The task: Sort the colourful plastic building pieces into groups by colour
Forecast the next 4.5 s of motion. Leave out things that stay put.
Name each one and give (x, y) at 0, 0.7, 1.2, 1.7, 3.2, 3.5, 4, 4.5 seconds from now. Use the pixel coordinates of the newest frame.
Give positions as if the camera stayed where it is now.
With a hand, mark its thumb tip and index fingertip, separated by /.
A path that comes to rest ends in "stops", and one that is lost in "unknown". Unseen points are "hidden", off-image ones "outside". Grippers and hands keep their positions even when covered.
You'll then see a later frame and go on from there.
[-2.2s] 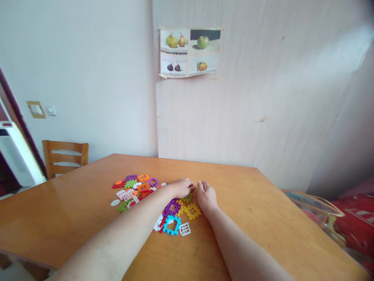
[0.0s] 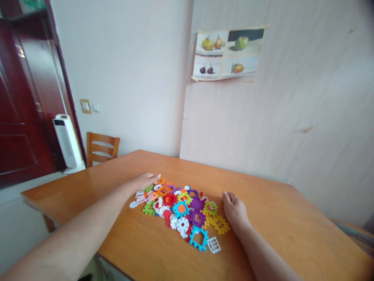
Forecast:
left hand: (161, 175)/(155, 184) (202, 197)/(195, 199) (160, 167)/(158, 175) (141, 166)/(146, 170) (195, 182)/(192, 188) (205, 202)/(203, 200) (193, 196)/(196, 200) (193, 193)/(196, 196)
right hand: (225, 193)/(222, 200) (224, 193)/(221, 202) (224, 194)/(222, 202) (224, 194)/(223, 203) (216, 197)/(213, 194) (208, 207)/(203, 196) (217, 200)/(213, 198) (212, 218)/(217, 212)

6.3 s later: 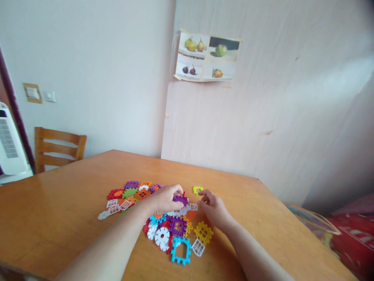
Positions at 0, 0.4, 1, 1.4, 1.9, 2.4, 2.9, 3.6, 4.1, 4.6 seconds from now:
solid purple square piece: (181, 201) (193, 196) (198, 192) (200, 190) stops
yellow square window piece: (203, 232) (203, 232) (203, 232) (203, 232) (205, 231) (205, 229) (203, 194) (195, 180) stops
left hand: (180, 205)/(183, 196) (184, 194)/(185, 192) (177, 189)/(180, 190) (177, 191)/(180, 191) (177, 193)/(179, 193) (177, 193)/(179, 192) (178, 192)/(179, 191) (176, 193)/(178, 193) (176, 195)/(180, 195) (171, 185)/(173, 185)
right hand: (200, 203)/(198, 197) (199, 198)/(196, 200) (203, 202)/(198, 194) (205, 205)/(205, 208) (205, 226)/(206, 222) (207, 234)/(207, 222) (212, 197)/(213, 195) (206, 205)/(199, 200) (187, 224)/(187, 217) (204, 200)/(205, 189)

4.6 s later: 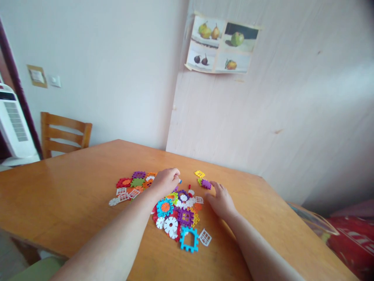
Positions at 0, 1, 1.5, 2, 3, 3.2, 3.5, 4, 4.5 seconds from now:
lime green square frame piece: (200, 181) (200, 181) (200, 181) (182, 186) stops
solid purple square piece: (206, 184) (201, 180) (195, 174) (190, 175) (205, 183) stops
yellow square window piece: (200, 174) (200, 174) (191, 176) (179, 178) stops
left hand: (178, 178)/(179, 177) (171, 172)/(172, 174) (169, 174)/(171, 174) (173, 184)/(177, 184) (176, 190)/(180, 191) (176, 190)/(182, 190) (175, 188)/(180, 188) (176, 191)/(179, 194) (176, 192)/(180, 193)
right hand: (209, 194)/(210, 183) (201, 181)/(200, 183) (196, 175)/(195, 178) (191, 174)/(191, 179) (192, 206)/(186, 198) (189, 201)/(188, 201) (187, 196)/(185, 197) (190, 204)/(186, 193) (189, 203)/(188, 192)

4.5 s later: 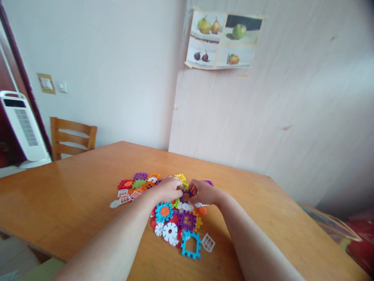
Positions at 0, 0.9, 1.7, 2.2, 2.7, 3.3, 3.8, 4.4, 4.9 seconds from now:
purple square frame piece: (189, 193) (208, 173) (202, 178) (198, 176) stops
left hand: (178, 193)/(182, 194) (172, 176)/(175, 177) (176, 183)/(181, 181) (173, 181)/(175, 181) (172, 180)/(175, 180) (172, 180)/(174, 180) (173, 181)/(175, 180) (174, 184)/(178, 183) (174, 184)/(173, 190)
right hand: (192, 205)/(190, 193) (213, 170)/(214, 172) (207, 177)/(207, 178) (207, 177)/(208, 174) (211, 180)/(209, 176) (206, 180)/(203, 178) (192, 190)/(184, 189) (192, 190)/(190, 189) (193, 190)/(190, 193)

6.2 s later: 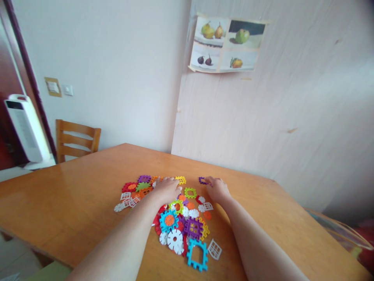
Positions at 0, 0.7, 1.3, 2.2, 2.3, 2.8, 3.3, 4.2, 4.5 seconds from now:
left hand: (181, 188)/(179, 188) (175, 178)/(177, 179) (173, 176)/(175, 177) (168, 169)/(168, 168) (166, 168)/(166, 167) (161, 164)/(160, 164) (154, 163)/(154, 163) (147, 164)/(147, 164) (149, 164)/(148, 164)
right hand: (209, 185)/(204, 181) (218, 183)/(215, 179) (205, 187)/(203, 183) (195, 189)/(197, 189) (197, 186)/(198, 186) (200, 185)/(200, 189) (184, 187)/(182, 187) (172, 181)/(168, 180) (167, 182)/(170, 180)

